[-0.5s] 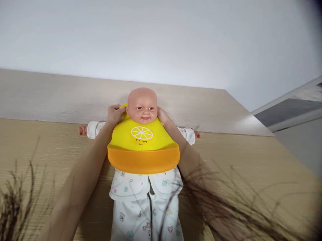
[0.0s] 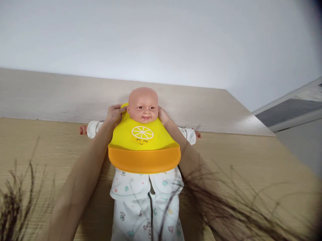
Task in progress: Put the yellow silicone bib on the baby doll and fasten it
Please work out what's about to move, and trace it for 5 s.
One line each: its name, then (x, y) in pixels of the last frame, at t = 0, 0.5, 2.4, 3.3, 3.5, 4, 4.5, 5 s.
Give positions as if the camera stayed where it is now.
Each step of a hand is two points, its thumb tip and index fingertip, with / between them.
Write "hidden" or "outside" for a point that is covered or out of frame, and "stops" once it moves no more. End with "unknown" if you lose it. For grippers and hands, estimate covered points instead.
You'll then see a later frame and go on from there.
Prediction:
left hand: (131, 107)/(128, 107) (129, 105)/(126, 106) (125, 107)/(121, 102) (127, 106)/(127, 103) (127, 104)/(130, 106) (127, 106)/(131, 108) (127, 104)/(126, 109) (127, 103)/(123, 113)

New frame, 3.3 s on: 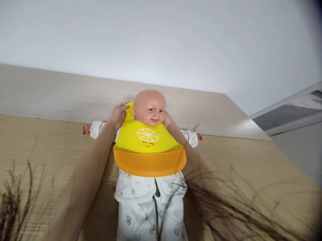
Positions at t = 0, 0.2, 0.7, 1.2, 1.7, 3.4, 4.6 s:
left hand: (131, 106)/(131, 104) (131, 105)/(135, 107) (131, 107)/(135, 109) (131, 105)/(131, 110) (132, 104)/(127, 114) unknown

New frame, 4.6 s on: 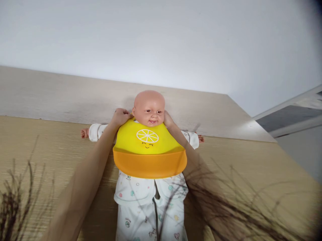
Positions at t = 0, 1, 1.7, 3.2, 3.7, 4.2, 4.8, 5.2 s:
left hand: (133, 117)/(130, 119) (132, 114)/(130, 112) (133, 118)/(130, 117) (130, 109)/(129, 105) (127, 108)/(124, 103) (128, 106)/(124, 104) (132, 112)/(132, 109) (130, 109)/(129, 107)

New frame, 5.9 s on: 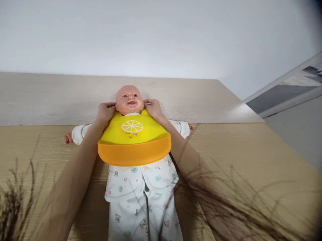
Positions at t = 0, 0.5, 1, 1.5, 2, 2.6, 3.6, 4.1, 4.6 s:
left hand: (119, 109)/(121, 107) (115, 108)/(117, 103) (116, 109)/(118, 105) (115, 111)/(115, 110) (104, 111)/(105, 108) (84, 124)/(86, 122) (73, 134)/(71, 127) unknown
right hand: (144, 106)/(141, 106) (142, 102)/(141, 106) (142, 105)/(144, 110) (144, 111)/(143, 109) (155, 107)/(153, 105) (190, 122)/(186, 122) (186, 126)/(187, 129) (188, 128)/(187, 129) (166, 138)/(165, 142)

